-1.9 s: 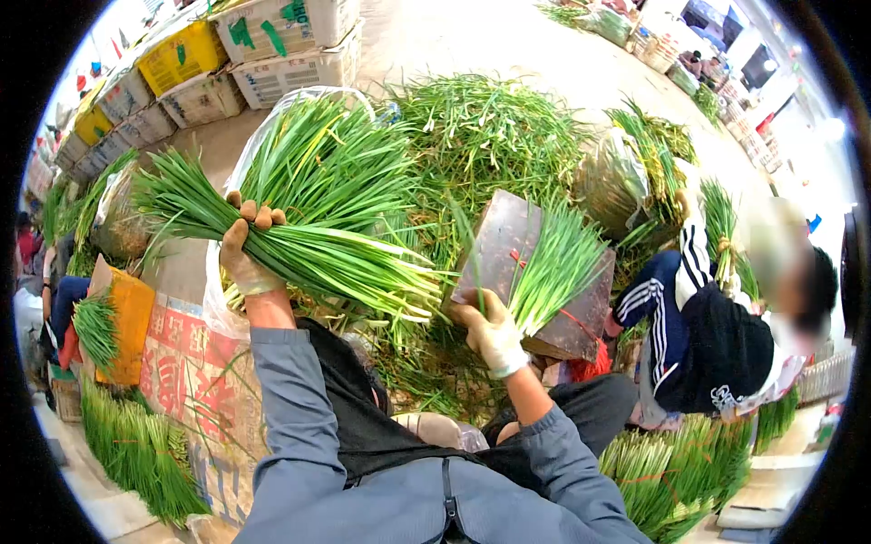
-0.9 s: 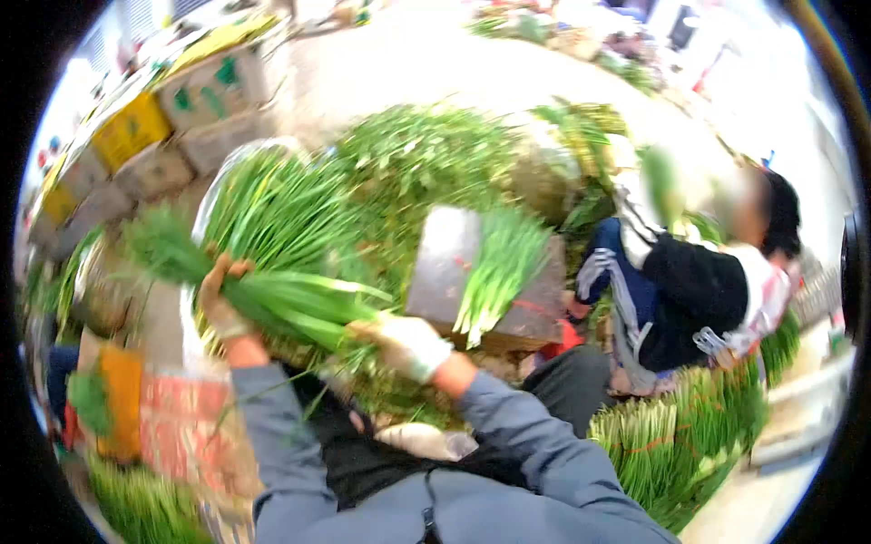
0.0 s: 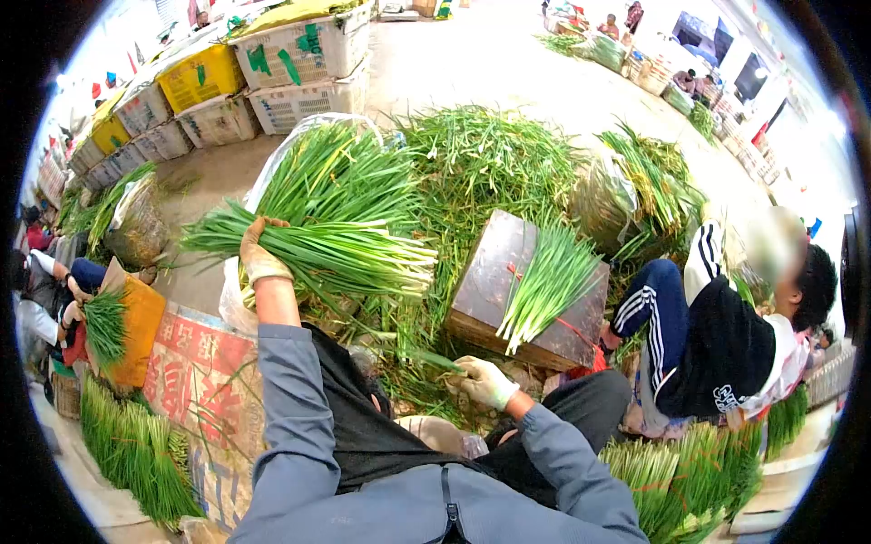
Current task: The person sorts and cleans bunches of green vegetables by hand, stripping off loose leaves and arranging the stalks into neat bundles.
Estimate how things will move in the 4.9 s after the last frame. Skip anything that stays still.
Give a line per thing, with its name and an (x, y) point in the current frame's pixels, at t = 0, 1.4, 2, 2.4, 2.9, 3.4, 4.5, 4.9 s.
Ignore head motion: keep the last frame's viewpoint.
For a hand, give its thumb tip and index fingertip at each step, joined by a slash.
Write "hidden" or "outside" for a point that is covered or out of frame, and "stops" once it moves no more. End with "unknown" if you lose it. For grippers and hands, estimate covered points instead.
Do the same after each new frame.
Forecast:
thick bunch of green stalks with white ends: (316, 249) (379, 256) (328, 245) (321, 243) (311, 247) (298, 250) (495, 329) (525, 340)
left hand: (258, 217)/(265, 218) (312, 212)/(323, 212) (257, 229)/(270, 221) (252, 234)/(263, 227) (246, 241)/(256, 232) (234, 248)/(246, 238) (507, 306)/(459, 275) (523, 377)/(514, 360)
right hand: (453, 372)/(449, 364) (389, 325)/(385, 297) (512, 182)/(527, 163) (396, 266)/(390, 266) (408, 273)/(406, 274) (471, 285)/(466, 280) (486, 347)/(479, 338) (507, 359)/(505, 351)

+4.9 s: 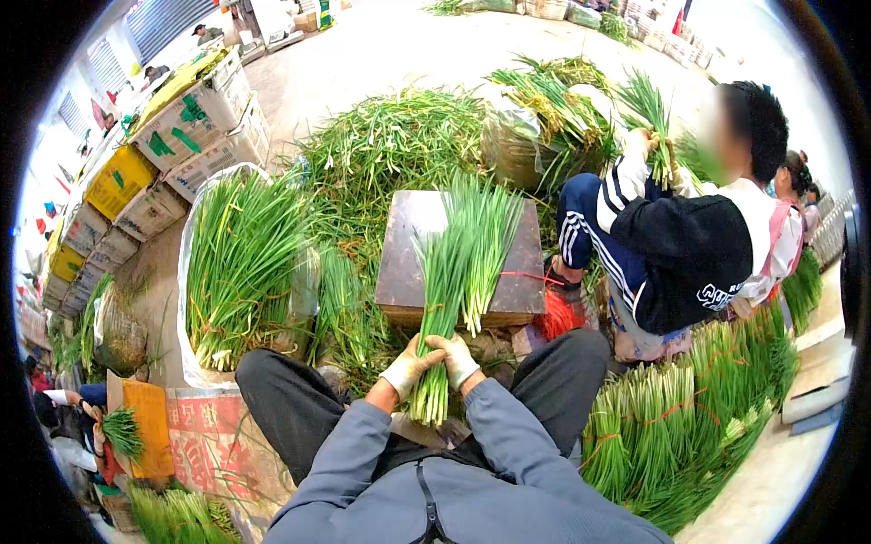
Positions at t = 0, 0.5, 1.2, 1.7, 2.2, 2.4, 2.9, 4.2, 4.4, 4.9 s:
thick bunch of green stalks with white ends: (440, 313) (414, 308) (399, 308) (385, 310) (398, 310) (396, 310) (394, 310) (390, 310) (395, 303) (388, 304)
left hand: (442, 353)/(437, 336) (400, 340)/(416, 346) (417, 362)/(422, 356) (397, 348)/(419, 351) (415, 359)/(420, 352) (417, 361)/(419, 352) (406, 354)/(416, 357) (413, 369)/(415, 357) (415, 368)/(418, 357) (406, 362)/(413, 360)
right hand: (430, 337)/(428, 330) (414, 339)/(426, 329) (409, 328)/(434, 304) (402, 360)/(401, 351) (352, 451)/(350, 445) (338, 420)/(342, 426) (384, 304)/(390, 285) (429, 292)/(432, 288) (397, 289)/(399, 282) (369, 251)/(377, 243)

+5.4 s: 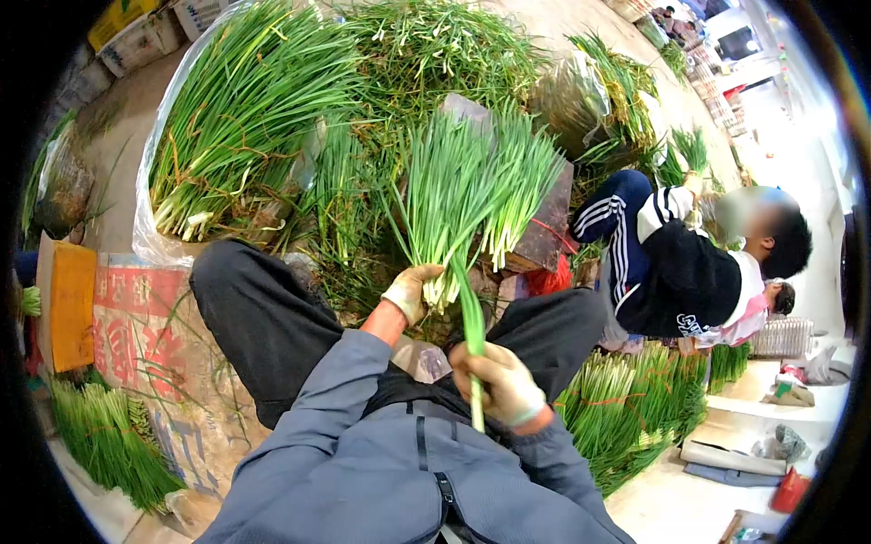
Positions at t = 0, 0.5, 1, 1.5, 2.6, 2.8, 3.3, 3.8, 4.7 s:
small bunch of long green stalks: (472, 333) (503, 234) (502, 227) (468, 220) (491, 241) (460, 214) (452, 249) (468, 258) (479, 343)
right hand: (470, 363)/(453, 364) (468, 265)/(480, 266) (464, 270)/(471, 264) (454, 262)/(460, 260) (472, 285)/(477, 276) (449, 277)/(453, 269) (438, 322)/(443, 319) (460, 372)/(457, 373) (515, 429)/(497, 422)

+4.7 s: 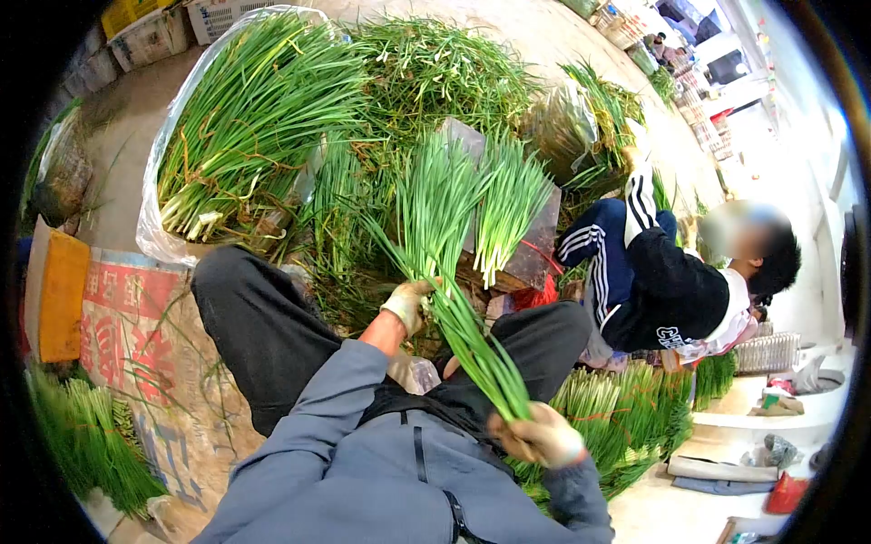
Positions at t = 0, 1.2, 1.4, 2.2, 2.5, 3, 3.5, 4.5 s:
thick bunch of green stalks with white ends: (431, 224) (420, 223) (426, 230) (230, 30) (196, 144) stops
small bunch of long green stalks: (476, 347) (466, 231) (454, 230) (491, 219) (492, 205) (444, 218) (446, 218) (435, 238)
left hand: (432, 280)/(439, 281) (433, 288)/(432, 280) (439, 296)/(436, 283) (259, 132)/(265, 132) (205, 153)/(196, 170) (432, 245)/(449, 246) (457, 263)/(475, 244) (428, 267)/(447, 260)
right hand: (512, 426)/(493, 422) (442, 274)/(444, 272) (435, 275)/(437, 270) (458, 269)/(461, 266) (467, 272)/(467, 259) (448, 305)/(440, 286) (461, 307)/(433, 321) (464, 277)/(454, 275)

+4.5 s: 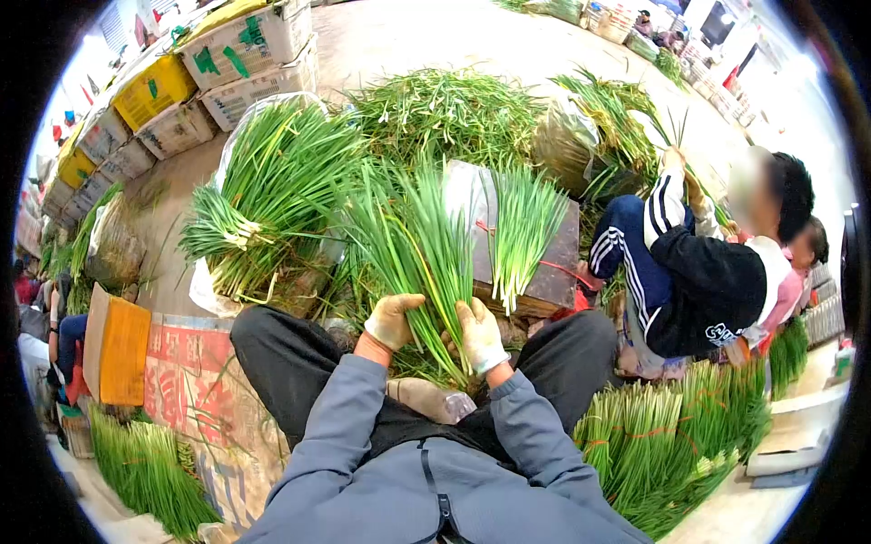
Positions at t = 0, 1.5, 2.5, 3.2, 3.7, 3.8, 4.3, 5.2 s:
small bunch of long green stalks: (425, 272) (400, 254) (349, 240) (329, 240) (348, 247) (343, 248) (360, 229) (397, 232)
left hand: (418, 298)/(440, 290) (427, 269)/(418, 246) (366, 227)/(368, 222) (308, 220)/(326, 193) (335, 228)/(355, 199) (327, 223)/(344, 200) (378, 210)/(373, 203) (438, 245)/(430, 243)
right hand: (458, 304)/(453, 304) (503, 320)/(501, 314) (461, 318)/(463, 307) (628, 297)/(620, 297) (561, 274)/(551, 271) (638, 279)/(630, 284) (507, 285)/(514, 252) (469, 309)/(477, 310)

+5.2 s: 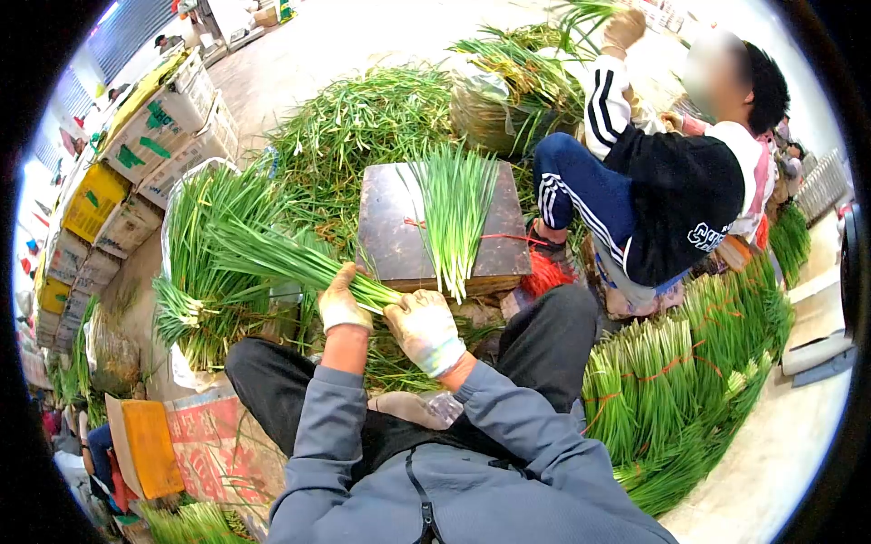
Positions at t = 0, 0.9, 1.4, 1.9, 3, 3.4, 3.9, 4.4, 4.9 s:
small bunch of long green stalks: (310, 267) (472, 199) (462, 202) stops
handful of loose green leaves: hidden (309, 278) (310, 268) (315, 273) (328, 336) (337, 311) (329, 274) (362, 315) (354, 283)
left hand: (351, 265)/(344, 265) (364, 288)/(360, 282) (350, 316)/(315, 314) (371, 328)/(358, 328) (306, 361)/(280, 344) (383, 356)/(345, 306) (384, 369)/(379, 359) (378, 305)/(373, 277) (345, 318)/(302, 300)
right hand: (392, 320)/(399, 319) (476, 264)/(500, 231) (376, 317)/(370, 291) (323, 309)/(355, 282) (353, 334)/(350, 329) (308, 329)/(309, 331) (353, 126)/(340, 181) (363, 265)/(366, 306) (352, 186)/(347, 224)

